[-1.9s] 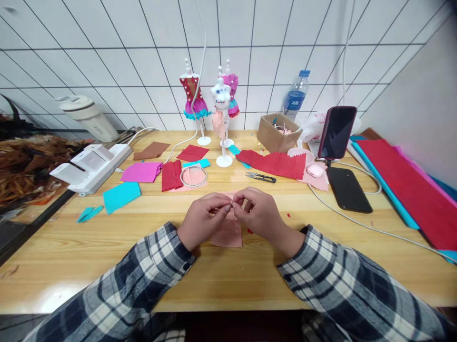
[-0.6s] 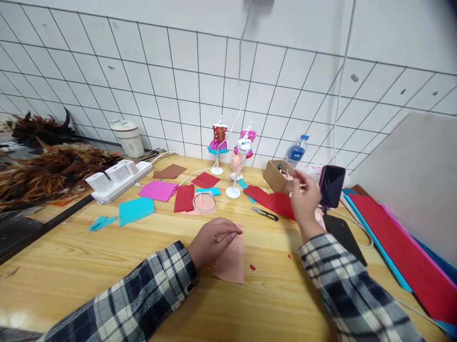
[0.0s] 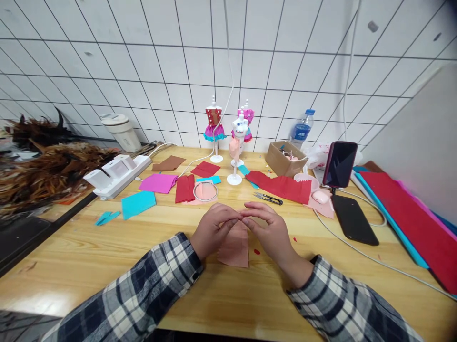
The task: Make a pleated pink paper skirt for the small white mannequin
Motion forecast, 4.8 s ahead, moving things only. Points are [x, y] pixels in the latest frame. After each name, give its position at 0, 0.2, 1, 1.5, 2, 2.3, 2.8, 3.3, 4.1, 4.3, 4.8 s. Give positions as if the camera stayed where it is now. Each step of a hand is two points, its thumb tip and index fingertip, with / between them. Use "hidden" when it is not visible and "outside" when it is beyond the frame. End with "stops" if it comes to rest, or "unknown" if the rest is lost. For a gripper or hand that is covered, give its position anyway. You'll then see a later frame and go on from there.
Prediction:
light pink crepe paper piece: [235, 244] [235, 244] [235, 244] [229, 235] [237, 240] [237, 240] [237, 237] [238, 235] stops
left hand: [239, 218]/[244, 221] [241, 219]/[245, 221] [241, 219]/[246, 206] [242, 211]/[241, 207] [249, 210]/[246, 212] [250, 210]/[247, 213] [251, 210]/[250, 210] [251, 209]/[249, 212] [252, 210]/[249, 212] [253, 209]/[249, 211] [245, 206]/[244, 205]
right hand: [242, 218]/[240, 215] [246, 217]/[241, 216] [257, 211]/[253, 213] [252, 210]/[248, 203] [255, 209]/[252, 209] [254, 212]/[251, 210] [256, 211]/[250, 210] [255, 212]/[249, 210] [252, 209]/[250, 207] [250, 209]/[249, 208] [252, 206]/[250, 207]

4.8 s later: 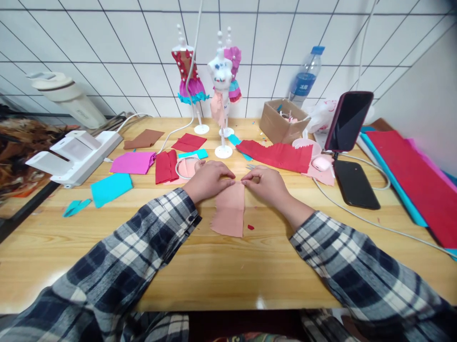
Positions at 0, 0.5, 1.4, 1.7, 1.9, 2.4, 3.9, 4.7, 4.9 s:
light pink crepe paper piece: [230, 209] [229, 212] [228, 212] [229, 212] [226, 211] [225, 212] [227, 219] [238, 199] [265, 146]
left hand: [235, 182]/[234, 180] [239, 187]/[238, 179] [239, 186]/[236, 185] [232, 184]/[231, 185] [231, 183]/[230, 186] [229, 183]/[230, 186] [232, 191]/[228, 190] [235, 183]/[232, 169] [198, 154]/[188, 136]
right hand: [244, 181]/[242, 182] [244, 183]/[241, 183] [243, 185]/[242, 185] [245, 185]/[245, 186] [243, 186]/[243, 184] [245, 186]/[243, 186] [241, 191]/[241, 191] [258, 172]/[254, 172] [270, 163]/[267, 164]

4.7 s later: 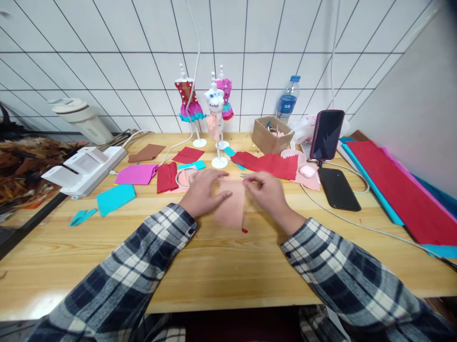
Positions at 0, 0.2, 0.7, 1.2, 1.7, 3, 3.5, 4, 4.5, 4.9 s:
light pink crepe paper piece: [232, 204] [254, 157] [231, 184] [229, 185] [229, 185] [231, 189] [231, 224] [229, 228] [229, 223] [230, 221]
left hand: [230, 189]/[227, 177] [197, 165]/[187, 150] [232, 201]/[230, 202] [229, 200]/[228, 202] [226, 198]/[221, 197] [231, 188]/[230, 177] [234, 202]/[232, 197] [232, 202]/[231, 203] [229, 199]/[229, 200] [224, 200]/[224, 201]
right hand: [250, 179]/[247, 180] [259, 171]/[257, 172] [243, 199]/[241, 200] [242, 199]/[241, 200] [241, 199]/[245, 198] [247, 193]/[249, 194] [242, 202]/[239, 203] [237, 202]/[238, 204] [235, 199]/[235, 199] [236, 200]/[236, 201]

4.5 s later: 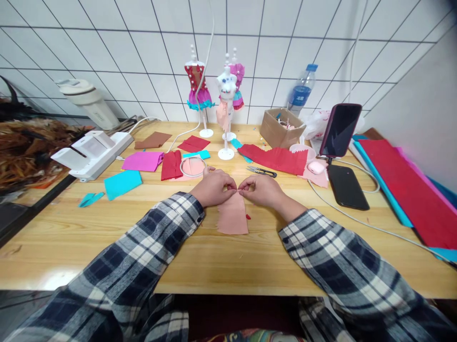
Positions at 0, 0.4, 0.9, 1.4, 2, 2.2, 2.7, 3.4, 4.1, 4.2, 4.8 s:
light pink crepe paper piece: [233, 214] [234, 212] [232, 213] [233, 214] [234, 203] [234, 202] [233, 200] [238, 179] stops
left hand: [234, 191]/[234, 192] [229, 191]/[229, 192] [227, 191]/[230, 195] [227, 194]/[225, 200] [236, 187]/[231, 191] [236, 186]/[229, 190] [235, 184]/[230, 189] [243, 198]/[238, 190] [238, 193]/[234, 196] [237, 194]/[234, 194] [233, 194]/[229, 195]
right hand: [240, 192]/[239, 192] [241, 192]/[241, 193] [242, 193]/[240, 195] [245, 189]/[243, 189] [242, 185]/[239, 180] [243, 183]/[240, 185] [241, 183]/[238, 181] [246, 189]/[245, 191] [244, 192]/[243, 193] [244, 193]/[243, 194] [246, 196]/[246, 196]

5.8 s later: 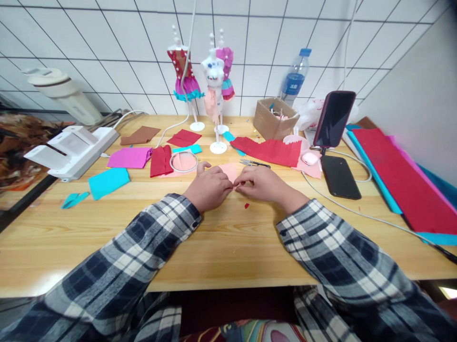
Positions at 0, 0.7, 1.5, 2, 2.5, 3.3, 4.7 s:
light pink crepe paper piece: [229, 172] [230, 173] [244, 212] [229, 212] [228, 205] [231, 201] [227, 200]
left hand: [232, 187]/[231, 191] [230, 181]/[227, 185] [217, 162]/[224, 174] [232, 192]/[232, 193] [228, 188]/[227, 189] [218, 189]/[221, 194] [184, 171]/[181, 167]
right hand: [239, 187]/[234, 188] [234, 188]/[232, 174] [249, 196]/[248, 197] [237, 189]/[234, 190] [234, 187]/[235, 187] [239, 191]/[235, 191] [247, 173]/[240, 169]

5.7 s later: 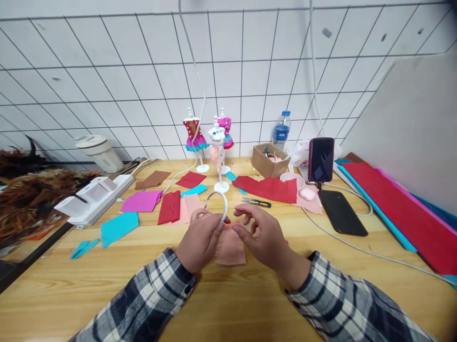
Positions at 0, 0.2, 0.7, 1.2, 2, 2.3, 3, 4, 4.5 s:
thin white tape roll: [216, 208] [225, 215] [224, 217] [206, 211] [184, 206] stops
small piece of white tape: hidden hidden hidden [238, 238] [233, 234] [236, 233] stops
left hand: [222, 224]/[228, 226] [233, 232]/[234, 241] [233, 233]/[232, 241] [205, 210]/[208, 227] [234, 234]/[231, 239] [236, 234]/[232, 239] [231, 232]/[231, 234] [234, 233]/[235, 235] [231, 234]/[231, 238]
right hand: [234, 227]/[235, 213] [235, 229]/[233, 215] [238, 227]/[241, 226] [241, 235]/[237, 241] [231, 234]/[235, 236] [233, 233]/[236, 235] [236, 234]/[230, 231] stops

